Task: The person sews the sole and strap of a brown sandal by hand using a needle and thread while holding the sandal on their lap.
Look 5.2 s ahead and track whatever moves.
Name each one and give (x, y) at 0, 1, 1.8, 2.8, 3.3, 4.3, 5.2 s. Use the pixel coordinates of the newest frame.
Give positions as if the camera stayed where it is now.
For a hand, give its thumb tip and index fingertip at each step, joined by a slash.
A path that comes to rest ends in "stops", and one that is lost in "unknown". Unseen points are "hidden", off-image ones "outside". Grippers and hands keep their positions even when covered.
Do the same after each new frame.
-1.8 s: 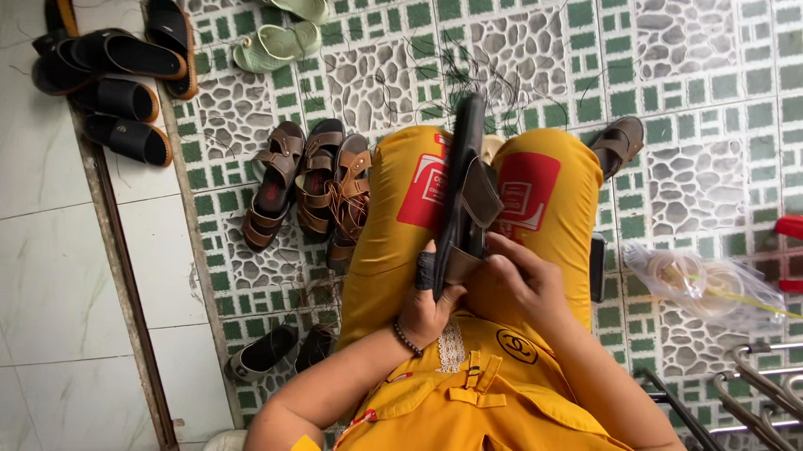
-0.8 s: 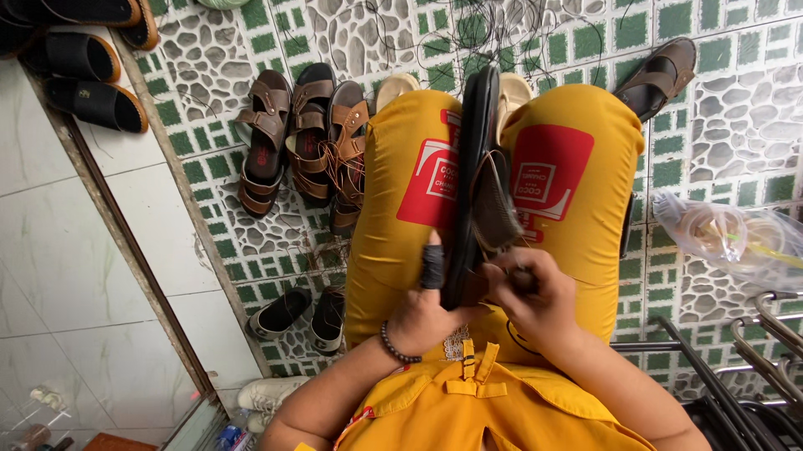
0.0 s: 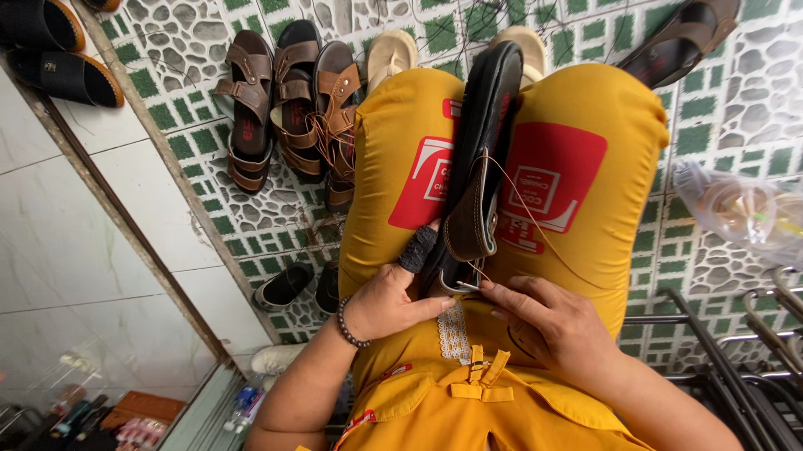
brown sandal with black sole: (477, 175) (480, 171) (507, 169) (518, 178) (493, 185) (491, 176) (484, 193)
sewing awl with dark handle: (474, 288) (494, 275) (510, 272) (517, 289) (507, 292) (572, 286) (579, 297)
brown sewing thread: (533, 219) (509, 161) hidden hidden (449, 289) (509, 283) (520, 277)
left hand: (453, 301)/(441, 227) (453, 313)/(454, 234) (463, 316)/(465, 275) (405, 380)/(401, 335) (432, 320)/(432, 304) (448, 307)/(420, 284) (435, 311)/(423, 283)
right hand: (503, 316)/(486, 283) (508, 311)/(489, 283) (523, 297)/(497, 272) (503, 307)/(508, 279) (497, 307)/(494, 277) (575, 305)/(557, 260) (557, 276)/(562, 259)

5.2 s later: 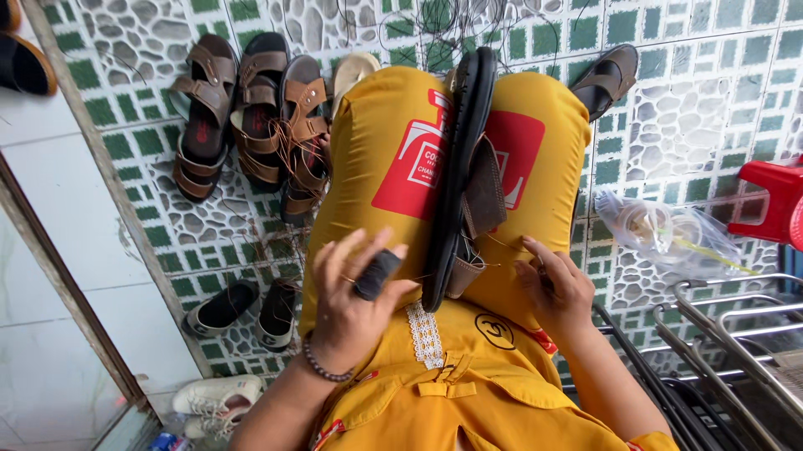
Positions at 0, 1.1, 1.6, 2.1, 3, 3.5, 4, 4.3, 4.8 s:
brown sandal with black sole: (467, 182) (467, 182) (467, 182) (467, 182) (467, 182) (467, 182) (468, 167) (463, 157) (465, 159)
sewing awl with dark handle: (543, 278) hidden hidden hidden (503, 304) (482, 283) (465, 265) (455, 256) (456, 254)
brown sewing thread: (492, 261) hidden hidden hidden (470, 246) (406, 138) (520, 250) stops
left hand: (419, 287)/(408, 257) (469, 255)/(459, 214) (508, 265)/(491, 263) outside (436, 165)/(439, 156) (388, 19)/(385, 29) (473, 285)/(429, 185) (453, 273)/(434, 180) (444, 282)/(435, 177)

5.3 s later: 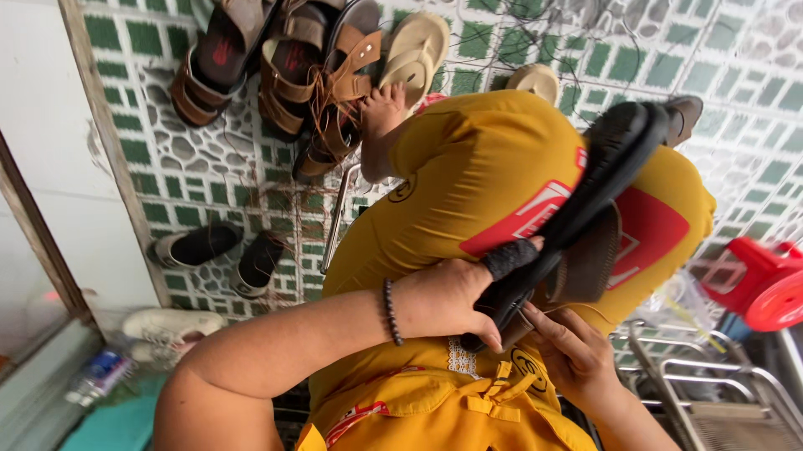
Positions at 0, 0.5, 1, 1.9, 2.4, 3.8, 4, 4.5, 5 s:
brown sandal with black sole: (571, 225) (579, 220) (576, 235) (566, 235) (568, 230) (553, 246) stops
sewing awl with dark handle: (522, 307) (532, 310) (539, 320) (561, 342) (573, 354) hidden hidden hidden hidden
brown sewing thread: (540, 312) (517, 314) (495, 315) (503, 323) (527, 336) (509, 288) (510, 282) (537, 298) (522, 169)
left hand: (501, 350)/(539, 240) (500, 346)/(541, 237) (464, 326)/(457, 305) (541, 337)/(536, 312) (520, 305)/(521, 290) (544, 382)/(543, 377) (549, 350)/(550, 330) (518, 340)/(540, 303) (625, 40)/(592, 50)
right hand: (535, 334)/(528, 307) (544, 332)/(538, 309) (555, 337)/(546, 317) (571, 346)/(558, 319) (599, 378)/(594, 329) (531, 346)/(517, 330) (564, 334)/(557, 327) (677, 338)/(686, 332) (578, 362)/(557, 363)

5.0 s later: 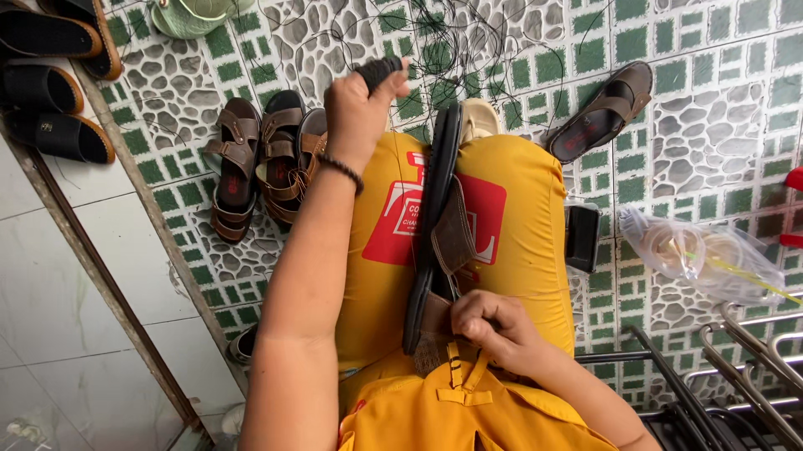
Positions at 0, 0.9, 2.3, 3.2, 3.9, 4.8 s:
brown sandal with black sole: (439, 232) (425, 241) (431, 259) (455, 262) (445, 255) (461, 250)
sewing awl with dark handle: hidden hidden (421, 343) (449, 343) (477, 341) (501, 348)
left hand: (408, 78)/(409, 90) (442, 321)/(405, 268) (424, 363)/(429, 339) (428, 366)/(438, 323) (432, 360)/(437, 326) (437, 368)/(434, 355)
right hand: (471, 327)/(471, 337) (454, 290)/(450, 272) (447, 360)/(429, 338) (468, 365)/(450, 334) (464, 349)/(460, 332) (466, 362)/(461, 333)

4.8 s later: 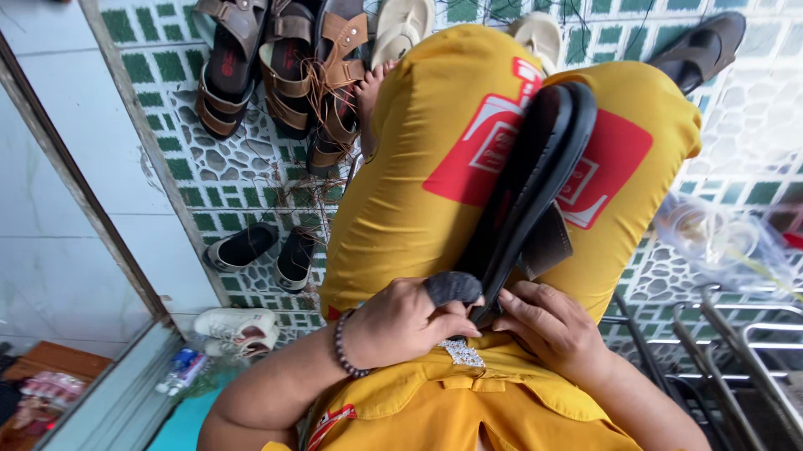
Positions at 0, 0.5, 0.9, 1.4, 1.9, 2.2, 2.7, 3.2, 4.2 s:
brown sandal with black sole: (533, 200) (522, 201) (501, 218) stops
sewing awl with dark handle: (530, 309) (538, 313) (555, 352) hidden hidden hidden hidden hidden hidden
brown sewing thread: hidden (483, 292) (493, 308) (438, 275) (496, 324) (437, 270) (357, 247) (507, 316) hidden
left hand: (474, 328)/(471, 314) (479, 302)/(479, 276) (443, 263)/(428, 255) (474, 319)/(463, 328) (444, 447)/(443, 404) (502, 383)/(482, 372) (492, 342)/(493, 311) (487, 305)/(500, 297) (465, 281)/(440, 189)
right hand: (499, 322)/(503, 292) (547, 325)/(520, 298) (546, 364)/(540, 315) (523, 320)/(515, 315) (577, 314)/(564, 312) (526, 317)/(516, 313) (578, 310)/(570, 298) (531, 325)/(538, 310) (590, 325)/(591, 313)

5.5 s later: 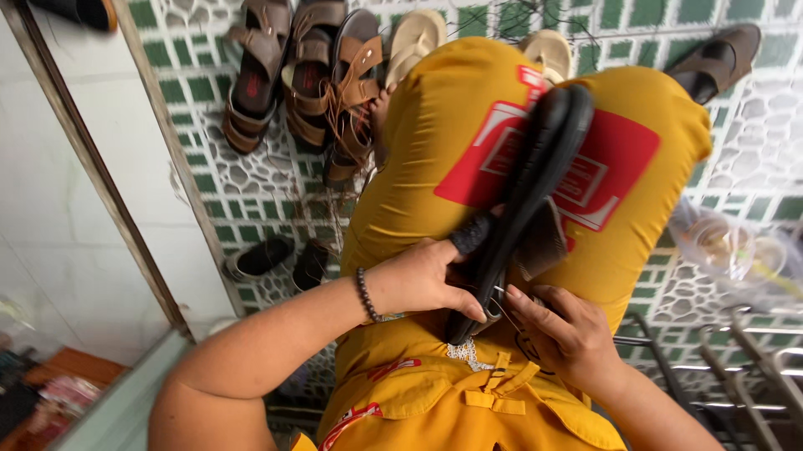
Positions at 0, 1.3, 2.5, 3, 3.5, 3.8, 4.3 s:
brown sandal with black sole: (524, 210) (544, 199) (518, 219) stops
sewing awl with dark handle: (521, 298) hidden (551, 332) (551, 341) (680, 339) hidden hidden
brown sewing thread: hidden hidden (458, 263) (460, 273) (525, 307) (545, 314) (536, 192)
left hand: (483, 318)/(487, 256) (494, 308)/(476, 302) (436, 228)/(428, 214) (505, 330)/(498, 338) (484, 309)/(467, 259) (490, 314)/(512, 307) (588, 59)/(575, 68)
right hand: (524, 315)/(515, 289) (512, 308)/(514, 291) (533, 340)/(532, 304) (538, 323)/(517, 322) (692, 306)/(696, 301) (663, 363)/(650, 338) (559, 329)/(541, 336)

